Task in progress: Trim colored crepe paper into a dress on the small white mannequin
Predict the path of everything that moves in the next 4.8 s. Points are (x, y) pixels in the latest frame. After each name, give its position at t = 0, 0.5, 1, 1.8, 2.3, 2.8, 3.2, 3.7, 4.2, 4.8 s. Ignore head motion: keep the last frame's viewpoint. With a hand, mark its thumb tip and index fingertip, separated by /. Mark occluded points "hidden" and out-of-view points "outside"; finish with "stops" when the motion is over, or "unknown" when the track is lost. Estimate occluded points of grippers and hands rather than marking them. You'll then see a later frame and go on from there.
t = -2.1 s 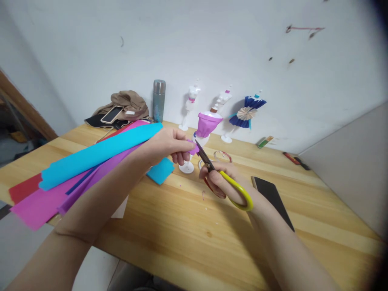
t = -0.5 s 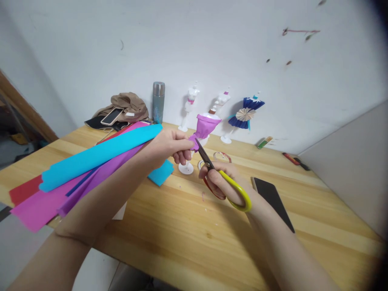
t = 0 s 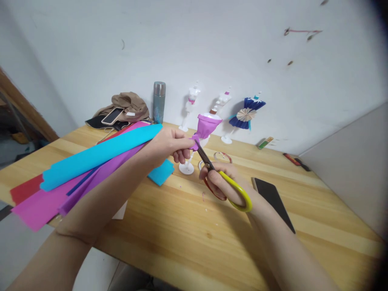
left hand: (196, 145)/(190, 155) (195, 144)/(190, 154) (207, 143)/(189, 152) (195, 145)/(190, 153) (199, 144)/(191, 153) (201, 149)/(194, 159) (202, 149)/(195, 159) (200, 151)/(194, 161) (203, 152)/(196, 163) (204, 153)/(196, 164)

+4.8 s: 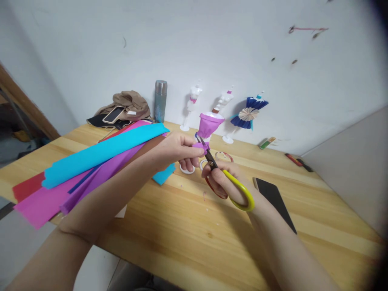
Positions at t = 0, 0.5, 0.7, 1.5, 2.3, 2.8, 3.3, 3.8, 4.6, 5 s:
left hand: (206, 153)/(198, 163) (204, 151)/(197, 160) (204, 151)/(196, 161) (201, 146)/(197, 158) (202, 147)/(197, 158) (201, 148)/(195, 157) (201, 148)/(198, 157) (200, 148)/(197, 158) (197, 151)/(194, 161) (196, 153)/(192, 161)

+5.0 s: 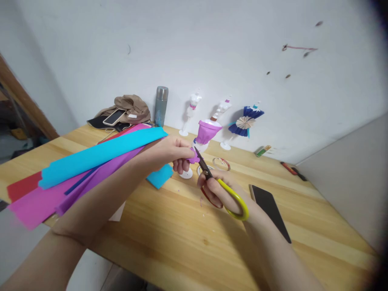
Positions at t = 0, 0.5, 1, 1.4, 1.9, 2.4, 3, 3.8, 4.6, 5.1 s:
small purple crepe paper piece: (195, 157) (193, 157) (198, 148) (196, 148) (196, 152) stops
left hand: (194, 158)/(190, 166) (196, 159)/(189, 166) (202, 154)/(194, 162) (199, 152)/(194, 158) (196, 155)/(191, 160) (194, 156)/(192, 161) (192, 158)/(189, 163) (195, 159)/(190, 166) (192, 156)/(189, 164) (195, 151)/(189, 161)

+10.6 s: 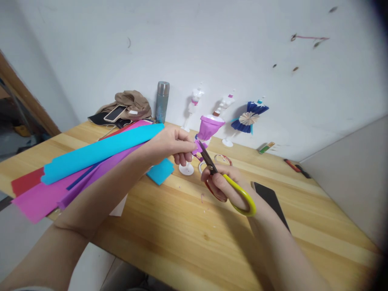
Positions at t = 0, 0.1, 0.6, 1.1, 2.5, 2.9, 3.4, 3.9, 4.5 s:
left hand: (195, 149)/(192, 157) (195, 148)/(192, 157) (195, 147)/(192, 156) (196, 148)/(192, 156) (199, 153)/(193, 160) (203, 151)/(197, 158) (200, 155)/(196, 161) (202, 156)/(197, 164) (203, 156)/(196, 163)

